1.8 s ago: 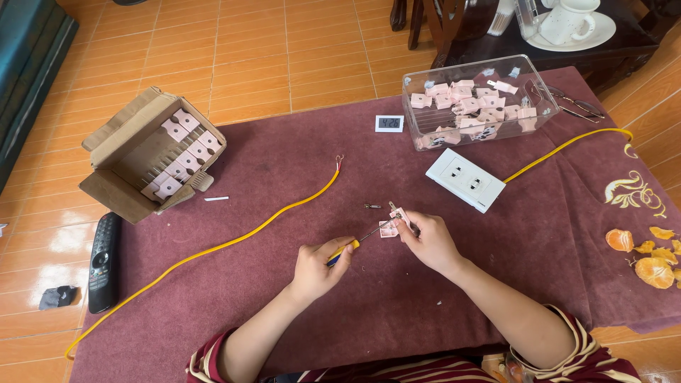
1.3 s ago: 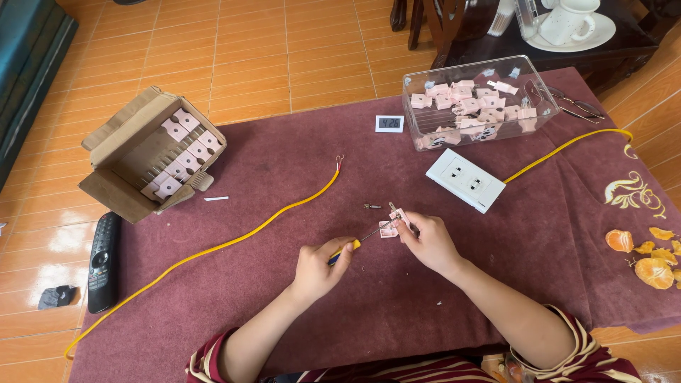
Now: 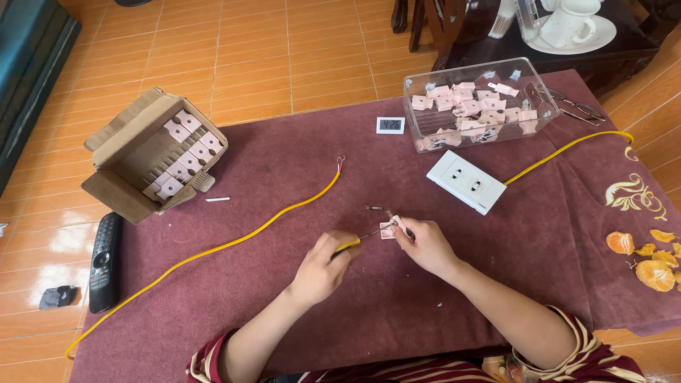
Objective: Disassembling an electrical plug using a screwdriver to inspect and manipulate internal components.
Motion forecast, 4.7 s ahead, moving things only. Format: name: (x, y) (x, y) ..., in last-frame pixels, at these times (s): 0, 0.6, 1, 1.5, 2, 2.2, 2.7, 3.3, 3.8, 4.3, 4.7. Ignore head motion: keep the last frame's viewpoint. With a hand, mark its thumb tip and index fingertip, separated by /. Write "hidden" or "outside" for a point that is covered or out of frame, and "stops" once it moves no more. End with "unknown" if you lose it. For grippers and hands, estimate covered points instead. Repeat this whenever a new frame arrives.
yellow-handled screwdriver: (356, 242) (355, 240) (342, 219) (348, 228) (353, 232) (353, 231) (345, 222) (345, 222) (347, 222) (334, 246) (341, 254)
pink plug body with prong: (398, 223) (400, 223) (404, 213) (413, 202) (407, 203) (406, 203) (396, 209) (405, 206) (395, 212) (392, 222) (388, 227)
small metal plug prong: (373, 207) (373, 207) (373, 207) (373, 207) (378, 212) (377, 214) (378, 215) (379, 218) (374, 226) (368, 235) (366, 240)
left hand: (356, 251)/(361, 246) (353, 249)/(360, 252) (337, 228)/(343, 215) (345, 235)/(348, 225) (350, 239)/(355, 228) (349, 238)/(355, 226) (340, 231)/(347, 220) (341, 230)/(348, 222) (343, 231)/(348, 221) (352, 234)/(357, 222) (361, 245)/(365, 236)
right hand: (393, 229)/(404, 245) (395, 227)/(405, 244) (403, 213)/(403, 232) (417, 197)/(406, 208) (412, 197)/(402, 209) (411, 198)/(402, 210) (401, 205)/(395, 219) (410, 200)/(407, 214) (399, 207)/(397, 220) (395, 213)/(393, 228) (392, 219)/(388, 232)

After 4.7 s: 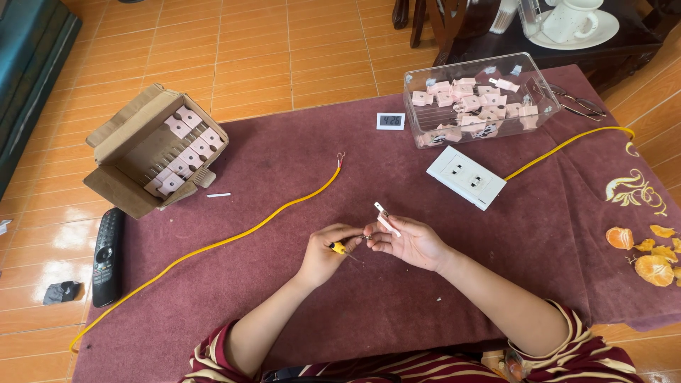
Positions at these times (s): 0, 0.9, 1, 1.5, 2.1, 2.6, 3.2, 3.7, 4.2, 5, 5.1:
yellow-handled screwdriver: (342, 250) (343, 266) (344, 267) (339, 243) (353, 236) (352, 236) (350, 234) (339, 223) stops
pink plug body with prong: (388, 223) (376, 241) (376, 242) (385, 232) (398, 210) (398, 212) (397, 213) (403, 206) (390, 224) stops
pink plug cover: (393, 228) (393, 228) (393, 228) (393, 228) (393, 228) (393, 228) (393, 228) (393, 228) (393, 247) (380, 262) (379, 260)
small metal plug prong: (366, 236) (366, 241) (365, 242) (372, 225) (390, 200) (389, 202) (387, 202) (393, 196) (379, 218) stops
left hand: (361, 241)/(365, 232) (356, 238)/(364, 237) (357, 239)/(364, 239) (357, 242)/(353, 227) (352, 242)/(352, 234) (347, 239)/(347, 235) (344, 235)/(346, 222) (340, 226)/(339, 218) (383, 276)/(386, 252) (378, 262)/(373, 261) (376, 260)/(371, 258)
right hand: (392, 215)/(389, 228) (375, 236)/(375, 250) (374, 238)/(377, 253) (382, 234)/(383, 242) (396, 216)/(394, 218) (397, 216)/(395, 218) (396, 216)/(399, 223) (400, 210)/(401, 211) (389, 225)/(387, 227) stops

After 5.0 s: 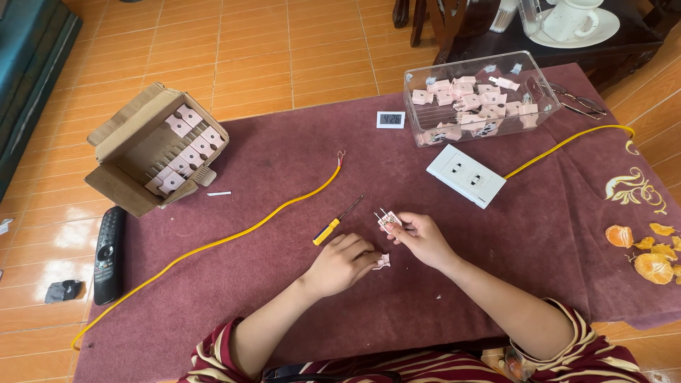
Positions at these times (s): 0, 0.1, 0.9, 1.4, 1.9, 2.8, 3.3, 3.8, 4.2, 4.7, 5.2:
pink plug body with prong: (389, 222) (389, 223) (381, 239) (388, 228) (388, 230) (379, 242) (380, 238) (379, 236) (380, 234) stops
pink plug cover: (381, 261) (380, 259) (372, 243) (373, 236) (371, 239) (370, 243) (371, 241) (370, 238) (369, 236) stops
small metal plug prong: (378, 216) (378, 216) (370, 228) (378, 216) (377, 221) (372, 222) (369, 222) (369, 219) (370, 217) (371, 218) (372, 212)
left hand: (378, 261)/(374, 259) (377, 259)/(372, 256) (362, 245)/(368, 240) (368, 249)/(363, 241) (375, 256)/(369, 236) (377, 257)/(370, 244) (378, 254)/(371, 242) (373, 250)/(367, 240) (370, 249)/(366, 236) (371, 248)/(369, 236) (368, 245)/(365, 228)
right hand: (387, 225)/(384, 224) (387, 225)/(384, 224) (387, 234)/(375, 241) (391, 226)/(381, 230) (385, 232)/(377, 230) (381, 241)/(370, 236) (386, 239)/(370, 232) (384, 238)/(371, 228) (386, 237)/(373, 227) (386, 237)/(374, 226) (388, 232)/(377, 223)

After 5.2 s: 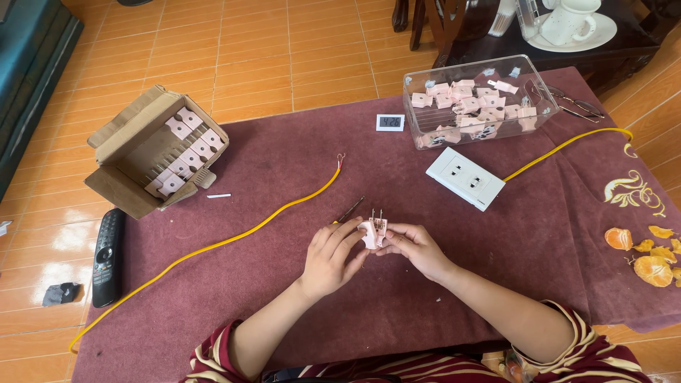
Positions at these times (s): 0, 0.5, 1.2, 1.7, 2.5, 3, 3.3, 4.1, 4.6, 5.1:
pink plug body with prong: (380, 232) (381, 236) (381, 239) (380, 235) (380, 236) (380, 236) (379, 237) (378, 240) (365, 242) (366, 243)
left hand: (368, 247)/(365, 229) (370, 249)/(373, 233) (371, 251)/(372, 236) (370, 251)/(368, 232) (369, 249)/(371, 233) (370, 248)/(373, 239) (370, 250)/(373, 237) (376, 256)/(376, 240) (361, 241)/(360, 240) (362, 241)/(359, 243)
right hand: (388, 234)/(377, 224) (388, 235)/(376, 227) (387, 237)/(374, 227) (387, 235)/(375, 227) (386, 238)/(374, 229) (386, 237)/(375, 228) (386, 237)/(373, 227) (379, 249)/(372, 235) (384, 250)/(382, 230) (406, 247)/(401, 244)

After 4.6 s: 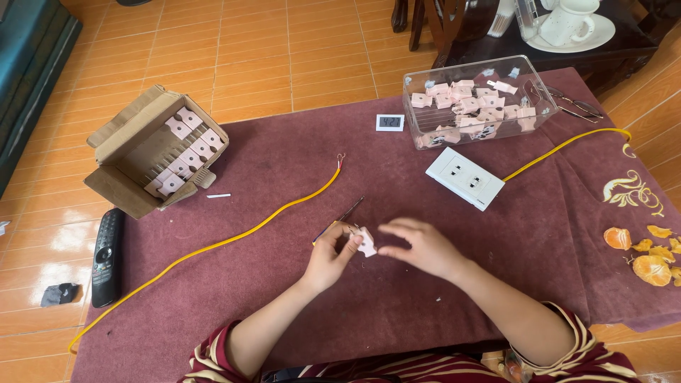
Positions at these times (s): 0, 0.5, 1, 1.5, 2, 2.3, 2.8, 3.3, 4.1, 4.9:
yellow-handled screwdriver: (337, 221) (337, 221) (337, 221) (337, 221) (337, 221) (337, 221) (337, 221) (338, 222) (347, 225) (353, 238)
pink plug body with prong: (365, 242) (366, 242) (367, 243) (368, 245) (378, 257) (375, 254) (371, 248) (376, 238) (398, 209) (397, 209)
pink plug cover: (364, 243) (365, 243) (366, 244) (367, 245) (377, 259) (373, 255) (369, 249) (375, 238) (397, 209) (394, 210)
small metal plug prong: hidden hidden hidden hidden hidden hidden (359, 235) (365, 225) (392, 193) (389, 195)
tiny metal screw: hidden hidden (410, 243) hidden hidden hidden hidden (377, 241) (398, 211) (393, 214)
left hand: (361, 240)/(360, 239) (362, 241)/(359, 242) (365, 242)/(362, 242) (366, 243)/(363, 243) (375, 255)/(375, 254) (372, 249)/(375, 249) (366, 244)/(365, 243) (356, 239)/(350, 228) (345, 237)/(343, 226) (346, 244)/(348, 236)
right hand: (384, 249)/(382, 229) (406, 247)/(401, 243) (418, 244)/(417, 243) (410, 246)/(411, 244) (383, 247)/(378, 248) (381, 250)/(375, 251) (382, 249)/(375, 248) (380, 250)/(378, 238) (399, 221)/(399, 213) (395, 224)/(400, 214)

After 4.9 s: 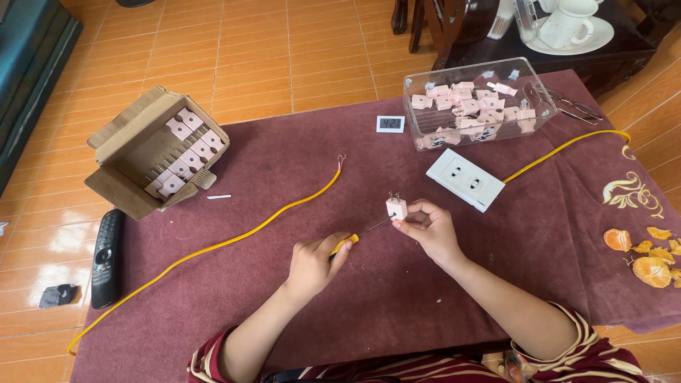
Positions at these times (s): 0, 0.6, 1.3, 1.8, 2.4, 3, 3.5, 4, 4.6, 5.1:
tiny metal screw: (394, 215) (391, 215) (391, 216) (390, 219) (392, 219) (392, 219) (393, 218) (394, 219) (394, 220) (405, 205)
left hand: (347, 244)/(349, 237) (353, 247)/(360, 245) (341, 234)/(346, 229) (342, 233)/(348, 227) (349, 239)/(359, 236) (355, 244)/(363, 242) (356, 244)/(361, 241) (351, 244)/(361, 244) (351, 242)/(355, 245) (348, 236)/(352, 233)
right hand: (396, 225)/(401, 215) (392, 226)/(399, 215) (390, 226)/(398, 214) (390, 228)/(398, 216) (391, 228)/(399, 217) (390, 228)/(399, 217) (390, 229)/(400, 218) (390, 229)/(401, 219) (390, 229)/(402, 220) (402, 209)/(401, 203)

